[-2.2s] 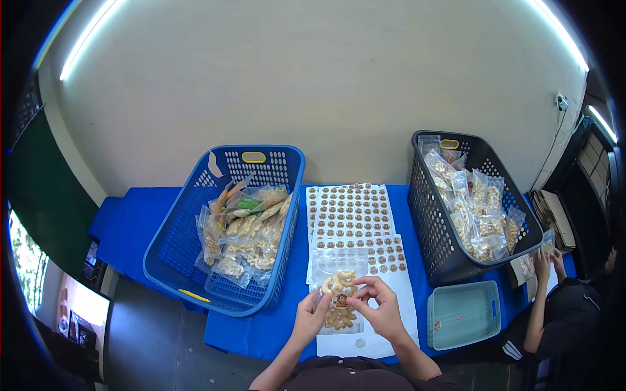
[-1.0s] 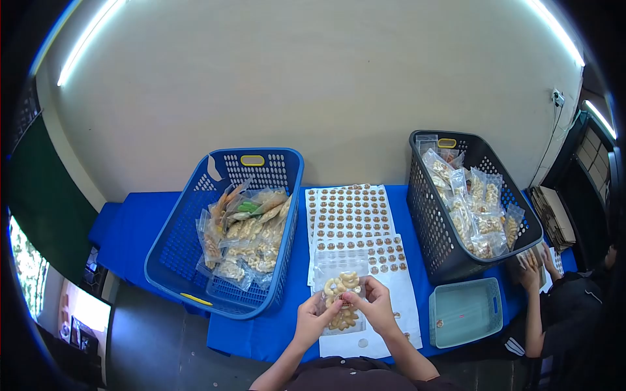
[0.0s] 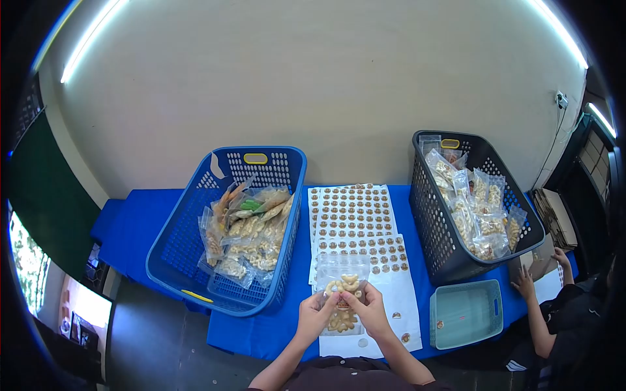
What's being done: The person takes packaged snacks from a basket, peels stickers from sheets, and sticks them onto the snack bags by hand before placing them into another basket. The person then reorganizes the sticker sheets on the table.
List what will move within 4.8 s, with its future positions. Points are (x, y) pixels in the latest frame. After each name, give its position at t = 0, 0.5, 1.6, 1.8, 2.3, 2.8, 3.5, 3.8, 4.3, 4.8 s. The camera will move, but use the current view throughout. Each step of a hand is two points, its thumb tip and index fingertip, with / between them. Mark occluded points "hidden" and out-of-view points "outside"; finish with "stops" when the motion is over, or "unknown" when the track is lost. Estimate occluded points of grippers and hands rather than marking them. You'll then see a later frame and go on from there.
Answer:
clear bag of cashews: (342, 294) (347, 293) (353, 287) (363, 286) (428, 293) (472, 289) (458, 291) (452, 295) (450, 313) (432, 317)
left hand: (337, 294)/(340, 294) (346, 299)/(345, 295) (349, 303)/(344, 289) (357, 299)/(349, 283) (426, 299)/(418, 294) (473, 296)/(466, 293) (463, 302)/(450, 294) (453, 309)/(443, 301) (452, 318)/(444, 321) (419, 303)/(422, 301)
right hand: (346, 294)/(346, 285) (353, 295)/(354, 288) (353, 301)/(358, 286) (362, 299)/(365, 282) (431, 302)/(427, 291) (477, 290)/(470, 287) (464, 300)/(458, 295) (461, 304)/(454, 299) (454, 311)/(447, 308) (436, 312)/(428, 306)

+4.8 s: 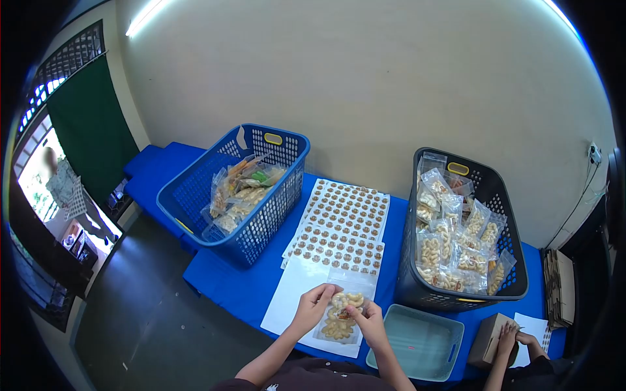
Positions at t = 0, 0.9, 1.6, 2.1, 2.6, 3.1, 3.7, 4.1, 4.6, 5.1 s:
clear bag of cashews: (343, 311) (266, 279) (242, 261) (258, 260) (279, 259) (266, 256) (265, 259) (369, 221) hidden hidden
half-used sticker sheet: (328, 286) (328, 286) (328, 286) (328, 286) (328, 286) (328, 286) (328, 286) (328, 286) (331, 282) (318, 256)
left hand: (332, 289)/(340, 291) (266, 271)/(269, 272) (244, 245)/(245, 248) (259, 244)/(260, 243) (279, 259)/(283, 257) (270, 240)/(270, 247) (278, 231)/(285, 239) (287, 246)/(291, 241) (285, 286)/(283, 279) (278, 241)/(277, 235)
right hand: (348, 307)/(347, 301) (280, 283)/(285, 285) (254, 272)/(258, 275) (275, 275)/(278, 279) (282, 267)/(294, 255) (278, 264)/(282, 266) (268, 287)/(270, 282) (368, 249)/(364, 251) (371, 308)/(375, 307) (369, 283)/(373, 281)

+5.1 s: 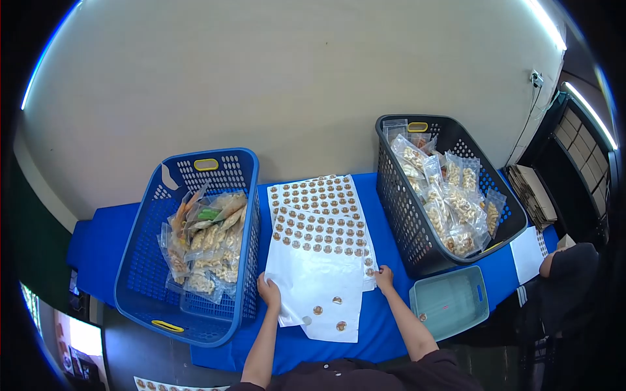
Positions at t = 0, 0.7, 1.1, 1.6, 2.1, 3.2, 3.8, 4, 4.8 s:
half-used sticker sheet: (315, 272) (304, 284) (296, 282) (290, 278) (302, 284) (289, 282) (283, 284) (283, 285) (314, 351)
full sticker sheet: (318, 205) (318, 213) (313, 209) (316, 213) (321, 213) (311, 211) (292, 208) (289, 205) hidden
stack of empty white backing sheets: hidden hidden (356, 256) (364, 244) (361, 259) (349, 262) (343, 248) (352, 240) (373, 290)
left hand: (269, 280)/(264, 274) (360, 286)/(341, 272) (316, 274)/(317, 278) (313, 280)/(311, 276) (347, 288)/(335, 279) (305, 273)/(300, 281) (278, 272)/(280, 279) (279, 269)/(280, 276) (293, 282)/(312, 278)
right hand: (377, 272)/(379, 268) (353, 278)/(353, 275) (374, 285)/(374, 277) (356, 280)/(359, 280) (353, 282)/(351, 281) (353, 294)/(369, 278) (364, 277)/(362, 270) (390, 262)/(386, 257) (437, 316)/(441, 310)

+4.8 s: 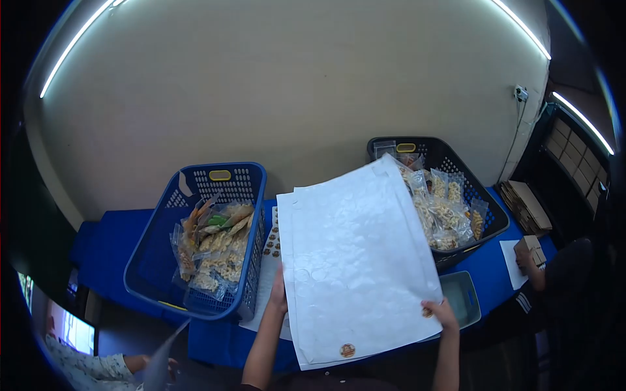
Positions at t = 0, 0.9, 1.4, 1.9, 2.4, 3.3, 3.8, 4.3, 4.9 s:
half-used sticker sheet: (266, 279) (266, 279) (266, 279) (266, 279) (266, 279) (266, 279) (300, 282) (292, 282) (285, 282)
stack of empty white backing sheets: (357, 269) (347, 350) (309, 373) (287, 384) (252, 389) (101, 367) hidden hidden hidden
full sheet of larger stickers: (164, 360) (164, 360) (288, 338) (293, 317) (322, 327) (375, 307) (391, 296) (371, 290) (341, 263)
left hand: (290, 266)/(306, 266) (343, 384)/(335, 383) outside/(315, 388) (321, 389)/(313, 387) outside (330, 356)/(319, 346) (334, 341)/(322, 319) (320, 327)/(320, 323) (324, 338)/(323, 326)
right hand: (421, 304)/(425, 300) (404, 314)/(399, 311) (343, 299)/(332, 310) (322, 326)/(315, 318) (365, 327)/(355, 320) (406, 306)/(402, 298) (425, 319)/(422, 312) (413, 316)/(410, 311) (412, 279)/(409, 271)

